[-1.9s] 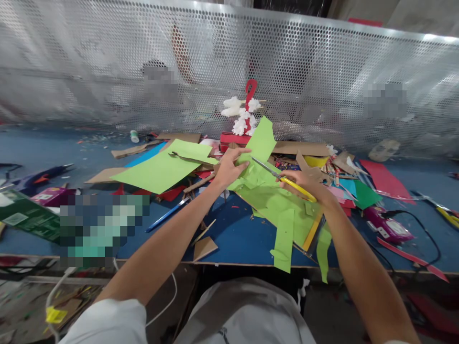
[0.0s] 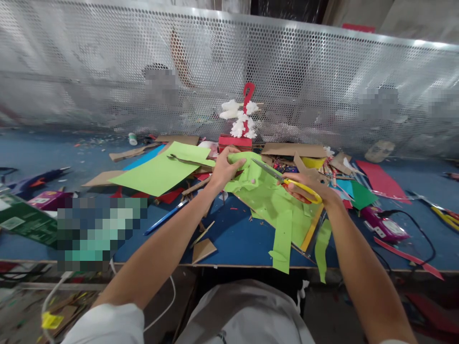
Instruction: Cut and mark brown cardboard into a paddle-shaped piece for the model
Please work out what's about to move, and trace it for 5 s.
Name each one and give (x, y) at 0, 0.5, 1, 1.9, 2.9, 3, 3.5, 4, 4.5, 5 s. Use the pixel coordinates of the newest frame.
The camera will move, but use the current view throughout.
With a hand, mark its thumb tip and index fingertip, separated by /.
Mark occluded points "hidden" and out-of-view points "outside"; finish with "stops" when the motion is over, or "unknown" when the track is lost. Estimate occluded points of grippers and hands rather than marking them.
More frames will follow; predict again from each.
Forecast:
scissors with yellow and red handles: (285, 181) (285, 181) (282, 180) (279, 181) (277, 181) (276, 181) (276, 182) (274, 182) (276, 176) (277, 174)
light green paper piece: (245, 162) (247, 162) (249, 163) hidden (247, 163) (247, 162) (244, 163) (243, 163) (233, 153) (251, 171)
right hand: (282, 185)/(278, 187) (282, 183)/(279, 186) (276, 187)/(274, 186) (271, 187)/(274, 186) (269, 186)/(270, 185) (268, 185)/(270, 185) (269, 187)/(269, 185) (264, 186)/(270, 186) (266, 181)/(269, 178) (265, 182)/(270, 174)

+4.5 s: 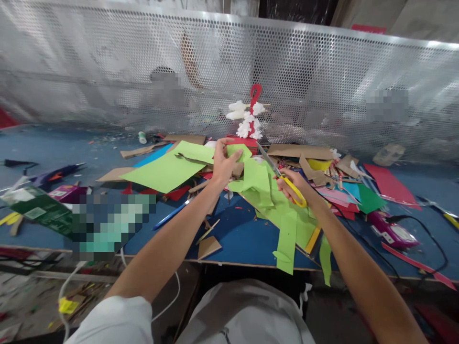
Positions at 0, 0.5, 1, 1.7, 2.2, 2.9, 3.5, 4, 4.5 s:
light green paper piece: (240, 153) (256, 171) (264, 176) (264, 174) (258, 168) (247, 158) (248, 160) (245, 158) (244, 159)
left hand: (242, 150)/(235, 144) (261, 172)/(260, 167) (269, 182)/(267, 172) (268, 177)/(268, 174) (260, 169)/(261, 161) (253, 158)/(248, 150) (254, 160)/(248, 151) (251, 155)/(240, 156) (247, 158)/(240, 155)

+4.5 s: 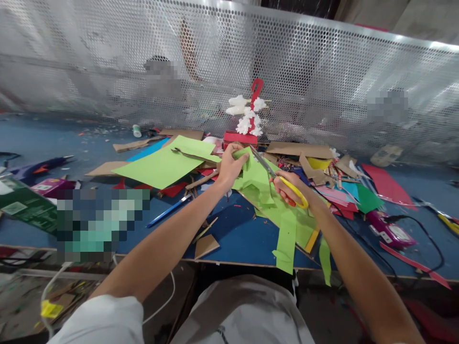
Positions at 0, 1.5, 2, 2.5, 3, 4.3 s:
right hand: (269, 178)/(274, 184) (267, 180)/(272, 182) (266, 181)/(272, 183) (267, 181)/(270, 182) (267, 180)/(272, 183) (273, 186)/(276, 184)

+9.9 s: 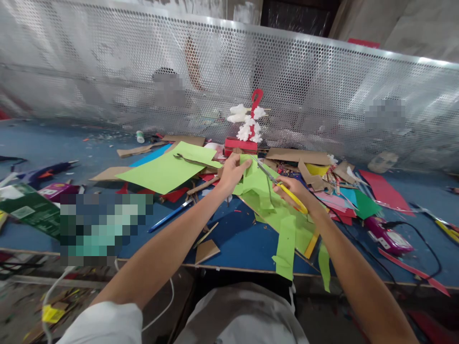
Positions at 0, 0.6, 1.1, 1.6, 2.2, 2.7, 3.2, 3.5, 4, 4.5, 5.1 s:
scissors with yellow and red handles: (280, 184) (280, 185) (282, 181) (283, 178) (288, 177) (283, 176) (281, 184) stops
light green paper piece: (248, 162) (248, 163) (255, 171) (263, 176) (266, 177) (256, 169) (247, 160) (245, 158) (242, 155) (243, 155) (249, 160)
left hand: (254, 160)/(249, 163) (255, 160)/(250, 163) (259, 171)/(256, 164) (270, 185)/(265, 178) (273, 181)/(269, 180) (260, 170)/(257, 172) (253, 161)/(250, 160) (251, 158)/(248, 158) (245, 157)/(242, 153) (249, 156)/(244, 156) (259, 162)/(253, 160)
right hand: (270, 189)/(274, 189) (269, 189)/(273, 189) (272, 183)/(277, 182) (271, 186)/(277, 178) (273, 180)/(279, 174) (273, 182)/(278, 176) (273, 190)/(274, 184) (273, 191)/(273, 185) (274, 193)/(273, 185) (274, 191)/(275, 186) (271, 187)/(275, 185)

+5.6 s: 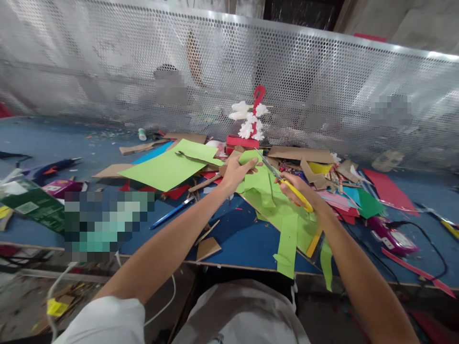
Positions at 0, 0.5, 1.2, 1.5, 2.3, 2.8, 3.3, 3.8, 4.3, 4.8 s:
scissors with yellow and red handles: (285, 182) (284, 181) (284, 181) (284, 181) (286, 183) (285, 197) (290, 203) stops
light green paper piece: (250, 159) (250, 159) (250, 158) (250, 158) (253, 160) (250, 162) (262, 166) (272, 178) (271, 177) (281, 175)
brown cardboard paddle-shaped piece: (206, 183) (206, 183) (206, 183) (206, 183) (206, 183) (206, 183) (206, 183) (206, 183) (211, 176) (246, 162)
left hand: (261, 158)/(256, 160) (261, 158)/(256, 160) (261, 158)/(257, 160) (260, 158)/(257, 160) (255, 156)/(252, 158) (251, 164)/(248, 159) (260, 167)/(253, 164) (222, 159)/(230, 151) (217, 170)/(222, 159) (240, 163)/(247, 156)
right hand: (274, 185)/(276, 185) (273, 186)/(276, 185) (273, 183)/(276, 185) (273, 184)/(277, 186) (277, 183)/(284, 185) (280, 196)/(286, 194) (277, 180)/(278, 176) (278, 178)/(279, 175) (277, 177)/(280, 174) (288, 168)/(290, 170)

